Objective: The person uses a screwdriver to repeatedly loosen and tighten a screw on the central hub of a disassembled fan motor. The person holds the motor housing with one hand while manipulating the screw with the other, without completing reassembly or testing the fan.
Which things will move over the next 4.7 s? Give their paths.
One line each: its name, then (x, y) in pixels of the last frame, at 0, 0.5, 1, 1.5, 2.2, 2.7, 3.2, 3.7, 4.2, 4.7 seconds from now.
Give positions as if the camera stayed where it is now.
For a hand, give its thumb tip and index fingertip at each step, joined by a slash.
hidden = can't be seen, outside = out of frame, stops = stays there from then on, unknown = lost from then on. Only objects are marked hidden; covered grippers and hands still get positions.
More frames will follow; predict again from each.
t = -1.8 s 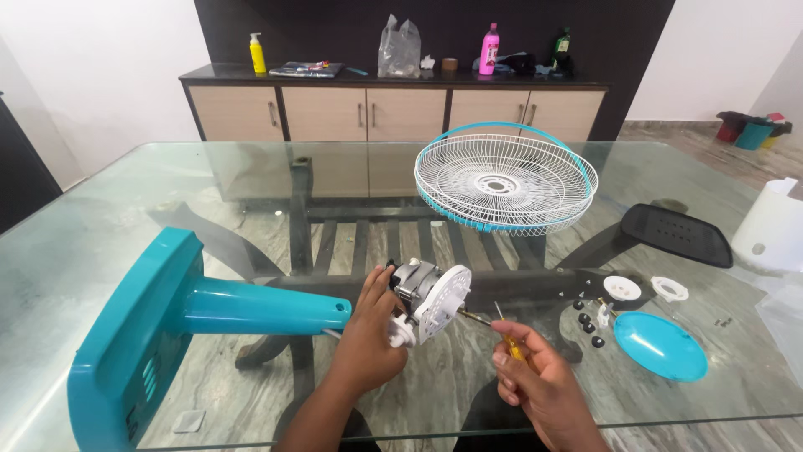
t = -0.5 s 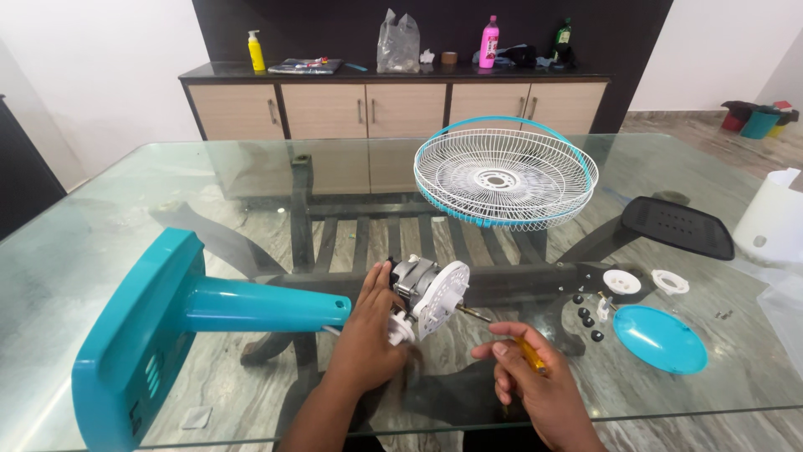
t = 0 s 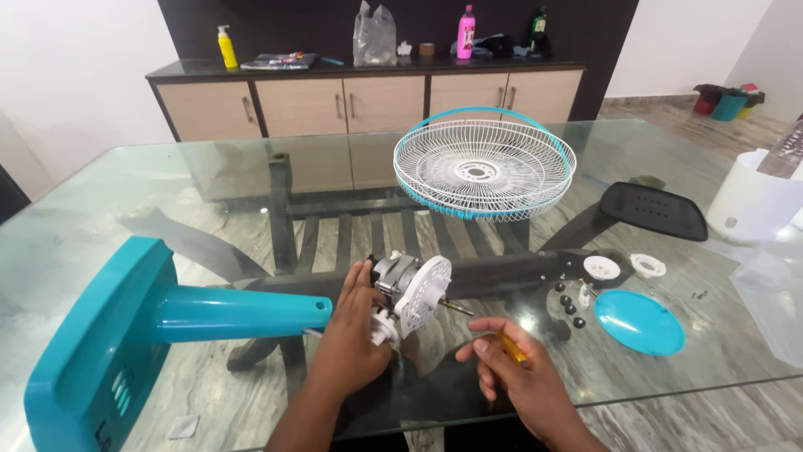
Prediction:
yellow-handled screwdriver: (512, 348) (585, 349) hidden hidden (504, 264) (475, 299) (472, 303) (476, 306) (477, 307) (473, 300)
teal fan base and stand: (138, 329) (131, 319) (119, 327) (123, 329) (113, 327) (122, 322) (116, 327) stops
left hand: (384, 343)/(381, 304) (379, 344)/(366, 281) (379, 347)/(373, 301) (381, 350)/(376, 302) (410, 343)/(378, 273) (421, 289)/(399, 241) (418, 294)/(394, 244) stops
right hand: (481, 343)/(472, 329) (569, 349)/(557, 324) (726, 292)/(714, 281) (759, 283)/(732, 276) (518, 278)/(497, 281) (458, 312)/(465, 301) (468, 314)/(465, 281) (469, 315)/(462, 285) (473, 319)/(459, 294) (475, 314)/(461, 293)

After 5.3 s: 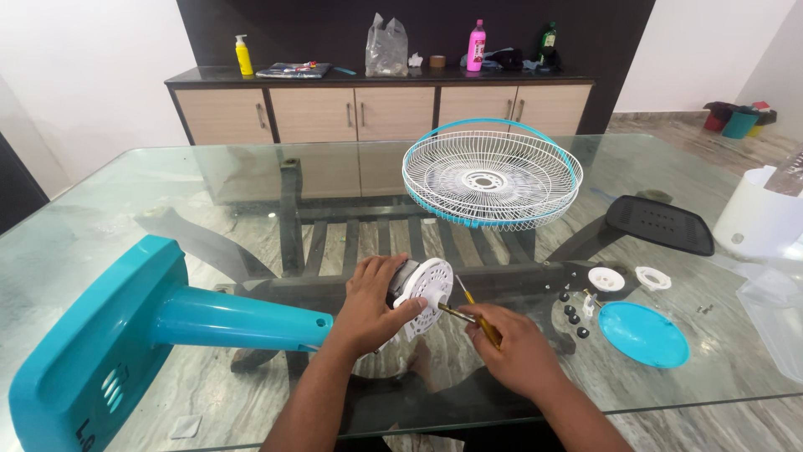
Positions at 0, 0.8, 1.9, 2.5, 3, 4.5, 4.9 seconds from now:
yellow-handled screwdriver: (482, 320) (478, 328) (489, 310) (483, 312) (485, 306) (483, 325) (503, 337)
teal fan base and stand: (129, 328) (129, 328) (129, 328) (129, 328) (129, 328) (131, 322) (124, 344)
left hand: (420, 306)/(401, 257) (418, 307)/(401, 259) (420, 305)/(401, 257) (418, 305)/(401, 256) (418, 307)/(401, 257) (415, 300)/(371, 269) (420, 311)/(393, 273)
right hand: (473, 332)/(464, 305) (466, 340)/(467, 315) (482, 319)/(479, 300) (478, 320)/(470, 305) (498, 319)/(487, 305) (469, 332)/(461, 314) (487, 322)/(485, 310)

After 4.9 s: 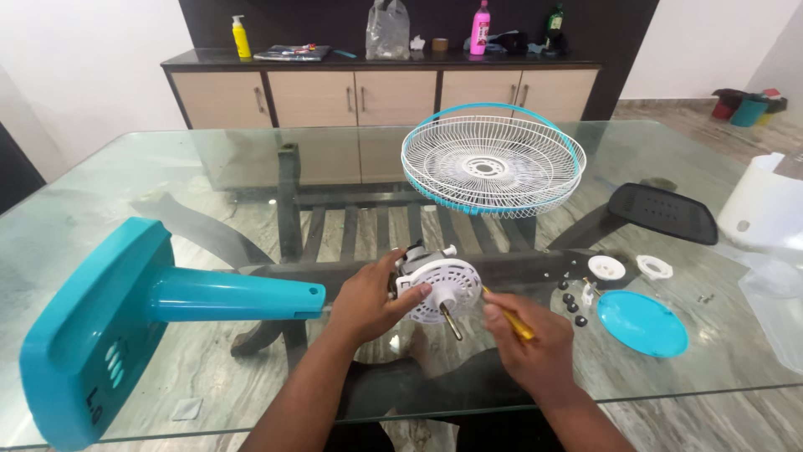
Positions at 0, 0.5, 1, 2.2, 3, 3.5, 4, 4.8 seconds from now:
yellow-handled screwdriver: (509, 318) (672, 321) (615, 296) (699, 272) (750, 282) (761, 273) (529, 239) (501, 280)
teal fan base and stand: (128, 309) (214, 269) stops
small metal screw: (709, 298) (709, 298) (709, 298) hidden hidden hidden hidden (461, 287)
right hand: (493, 303)/(492, 291) (645, 303)/(645, 289) (586, 325)/(593, 309) (659, 291)/(657, 281) (713, 302)/(717, 291) (705, 281)/(712, 280) (496, 264)/(496, 247) (466, 301)/(467, 286)

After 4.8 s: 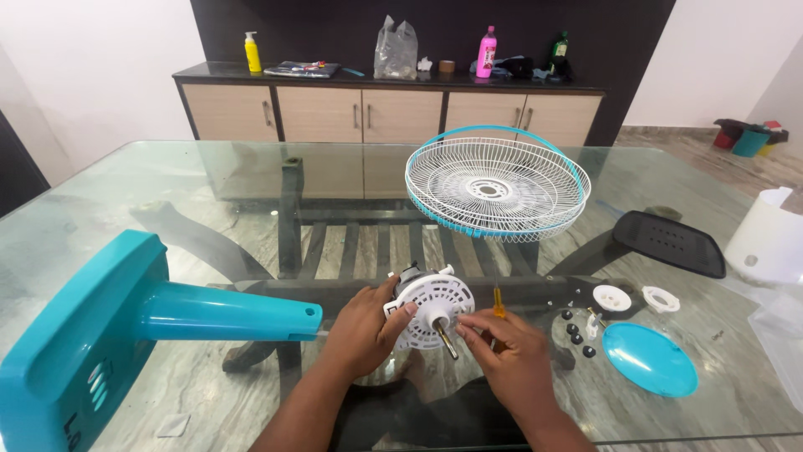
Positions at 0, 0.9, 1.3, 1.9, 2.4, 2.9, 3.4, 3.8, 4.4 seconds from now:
fan motor with white round cover: (432, 308) (428, 313) (435, 320) (431, 316) (434, 341) (434, 331) (435, 339) (438, 347) (441, 352)
yellow-handled screwdriver: (498, 311) (504, 311) (514, 311) (508, 279) (513, 294) (516, 289) (519, 296) (525, 304) (525, 311)
small metal screw: (457, 320) (458, 321) (465, 322) hidden hidden hidden hidden (471, 320) (474, 323)
left hand: (411, 306)/(394, 276) (404, 307)/(399, 284) (412, 316)/(400, 286) (419, 296)/(417, 341) (411, 402)/(426, 331) (412, 399)/(413, 330) (411, 395)/(409, 317) (405, 415)/(412, 318) (405, 408)/(409, 312)
right hand: (462, 332)/(463, 317) (459, 327)/(465, 316) (468, 327)/(472, 316) (473, 296)/(468, 293) (473, 314)/(473, 307) (468, 305)/(474, 302) (471, 319)/(478, 314) (477, 333)/(484, 328) (478, 335)/(489, 329)

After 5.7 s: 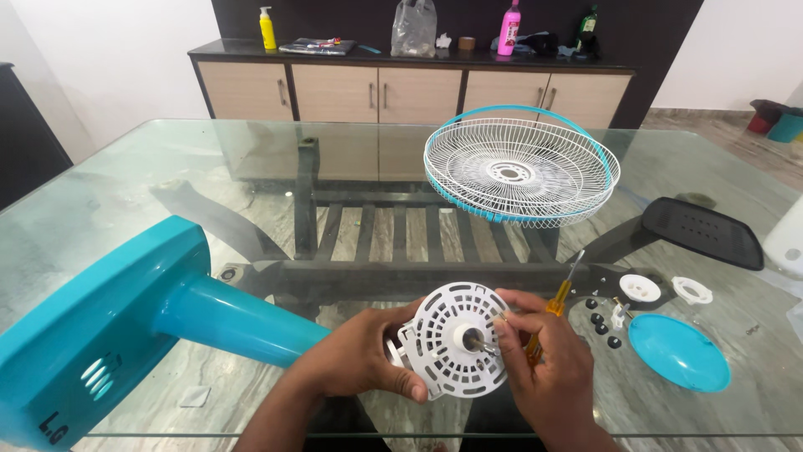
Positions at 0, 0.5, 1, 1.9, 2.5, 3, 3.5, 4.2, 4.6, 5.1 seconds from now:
yellow-handled screwdriver: (555, 306) (555, 303) (517, 289) (512, 288) (513, 288) (513, 296) (524, 274) (506, 270) (512, 267) (513, 267)
left hand: (427, 406)/(442, 312) (425, 403)/(439, 305) (425, 399)/(434, 304) (422, 408)/(439, 307) (427, 400)/(431, 305) (430, 392)/(436, 310) (427, 386)/(432, 305) stops
right hand: (499, 325)/(511, 322) (498, 328)/(507, 319) (493, 337)/(497, 317) (496, 335)/(495, 317) (503, 341)/(498, 316) (489, 330)/(490, 310) (492, 321)/(497, 308) stops

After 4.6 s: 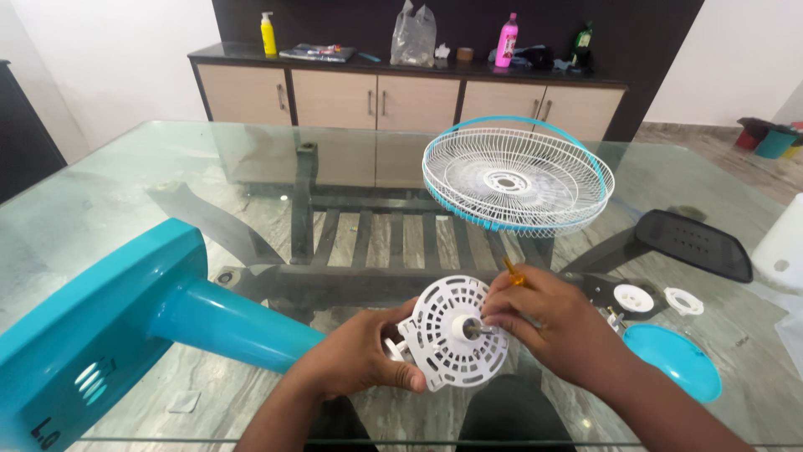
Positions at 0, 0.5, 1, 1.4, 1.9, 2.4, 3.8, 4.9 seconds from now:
yellow-handled screwdriver: (514, 276) (515, 276) (518, 276) (516, 275) (522, 279) (524, 280) (514, 281) (499, 286)

